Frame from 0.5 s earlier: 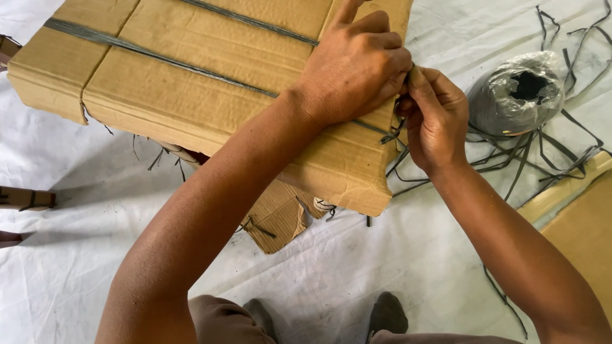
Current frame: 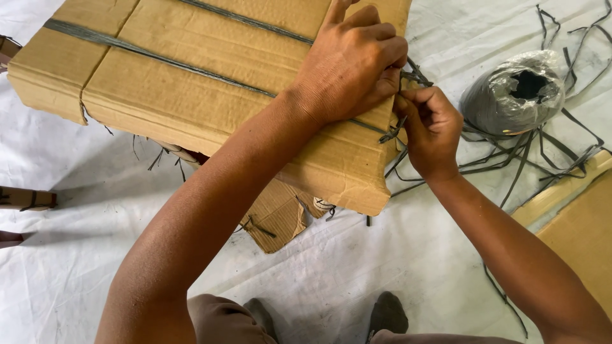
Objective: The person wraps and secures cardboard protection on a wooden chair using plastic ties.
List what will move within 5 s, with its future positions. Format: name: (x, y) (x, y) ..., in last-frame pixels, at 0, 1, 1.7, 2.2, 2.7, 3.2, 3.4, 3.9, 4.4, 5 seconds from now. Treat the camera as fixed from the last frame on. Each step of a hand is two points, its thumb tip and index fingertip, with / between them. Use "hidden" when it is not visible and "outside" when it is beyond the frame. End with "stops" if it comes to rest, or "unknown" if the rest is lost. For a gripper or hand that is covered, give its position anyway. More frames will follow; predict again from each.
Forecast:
long dark grey plastic tie: (406, 189) (406, 189) (406, 189) (406, 189) (406, 189) (405, 204) (373, 223) (355, 262) (217, 272) (128, 156)
left hand: (392, 69)/(391, 67) (407, 72)/(394, 63) (417, 81)/(401, 69) (430, 83)/(411, 74) (331, 259)/(335, 244) (314, 257)/(315, 246) (316, 253)/(322, 240) (312, 246)/(307, 245) (260, 203)/(258, 201) (113, 119)/(127, 130)
right hand: (401, 101)/(401, 101) (403, 116)/(400, 108) (401, 119)/(397, 111) (399, 160)/(399, 159) (394, 220)/(386, 205) (398, 214)/(384, 205) (389, 224)/(385, 224) (323, 238)/(324, 236) (304, 225)/(307, 226) (219, 131)/(220, 131)

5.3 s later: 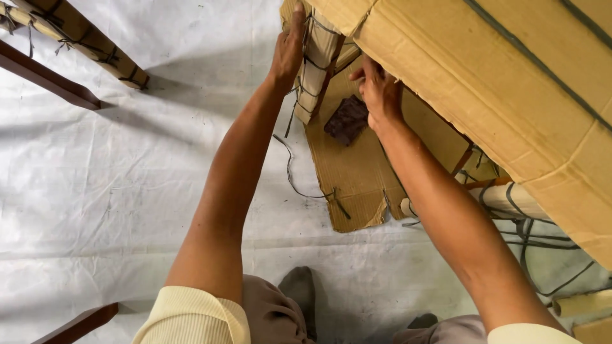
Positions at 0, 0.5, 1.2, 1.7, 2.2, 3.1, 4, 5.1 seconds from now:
long dark grey plastic tie: (384, 153) (364, 141) (371, 106) (527, 176) (540, 235) (513, 180) (486, 163) (276, 38)
left hand: (296, 14)/(304, 18) (304, 14)/(317, 9) (316, 83)/(312, 94) (419, 237)/(414, 230) (389, 187)/(378, 188) (386, 147)/(390, 153) (418, 146)/(419, 124) (203, 24)/(198, 5)
right hand: (365, 52)/(363, 53) (343, 54)/(338, 55) (367, 173)/(362, 162) (424, 212)/(422, 208) (445, 221)/(448, 225) (450, 218)/(449, 220) (546, 173)/(539, 159) outside

